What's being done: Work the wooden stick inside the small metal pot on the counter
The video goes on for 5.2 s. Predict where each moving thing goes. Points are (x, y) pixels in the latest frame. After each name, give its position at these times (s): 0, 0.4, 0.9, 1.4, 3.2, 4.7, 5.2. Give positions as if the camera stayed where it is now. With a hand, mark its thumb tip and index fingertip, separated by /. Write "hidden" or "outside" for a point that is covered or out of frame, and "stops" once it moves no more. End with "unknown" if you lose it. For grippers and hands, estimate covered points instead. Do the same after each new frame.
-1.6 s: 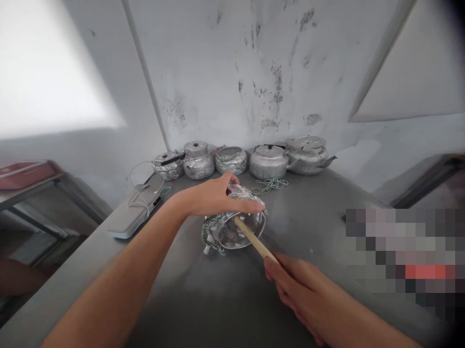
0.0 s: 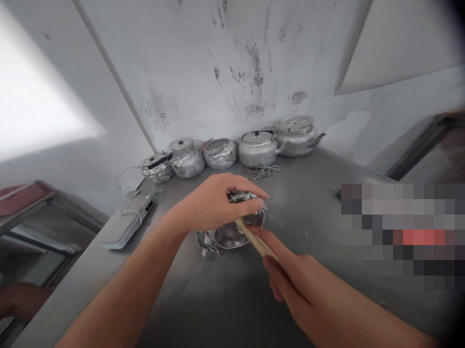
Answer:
right hand: (263, 260)/(245, 235) (264, 262)/(245, 226) (266, 254)/(247, 224) (263, 258)/(246, 226) (274, 252)/(247, 228) (265, 259)/(247, 227) (266, 256)/(245, 224)

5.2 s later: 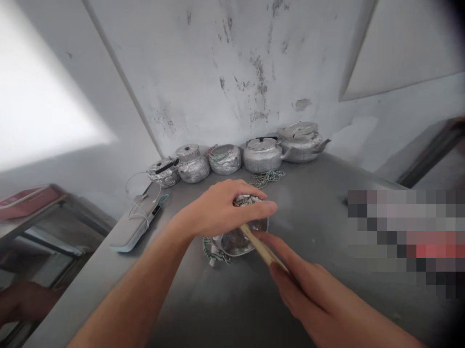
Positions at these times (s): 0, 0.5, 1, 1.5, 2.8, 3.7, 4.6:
right hand: (271, 263)/(250, 230) (273, 264)/(252, 234) (273, 260)/(253, 235) (275, 261)/(251, 237) (277, 259)/(254, 240) (268, 262)/(249, 229) (267, 264)/(249, 233)

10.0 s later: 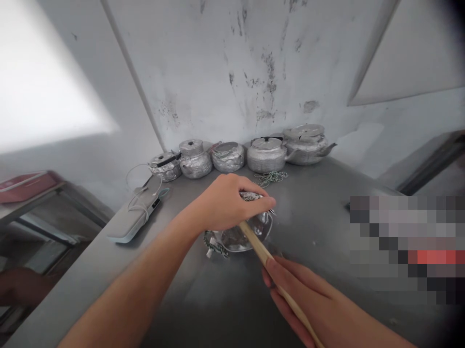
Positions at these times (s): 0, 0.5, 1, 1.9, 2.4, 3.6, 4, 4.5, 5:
right hand: (259, 263)/(261, 296) (263, 258)/(265, 294) (271, 261)/(265, 295) (271, 258)/(271, 302) (265, 258)/(269, 303) (273, 255)/(265, 290) (265, 260)/(264, 300) (267, 267)/(266, 301) (266, 258)/(269, 300)

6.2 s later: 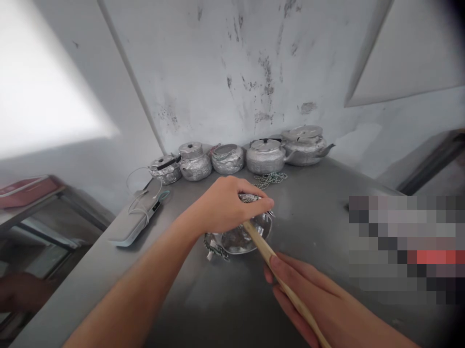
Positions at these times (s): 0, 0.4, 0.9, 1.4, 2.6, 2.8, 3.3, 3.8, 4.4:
right hand: (257, 289)/(251, 286) (264, 259)/(265, 297) (257, 271)/(264, 295) (262, 257)/(266, 294) (270, 251)/(262, 287) (266, 254)/(262, 289) (267, 252)/(260, 288) (269, 255)/(264, 294) (265, 255)/(261, 289)

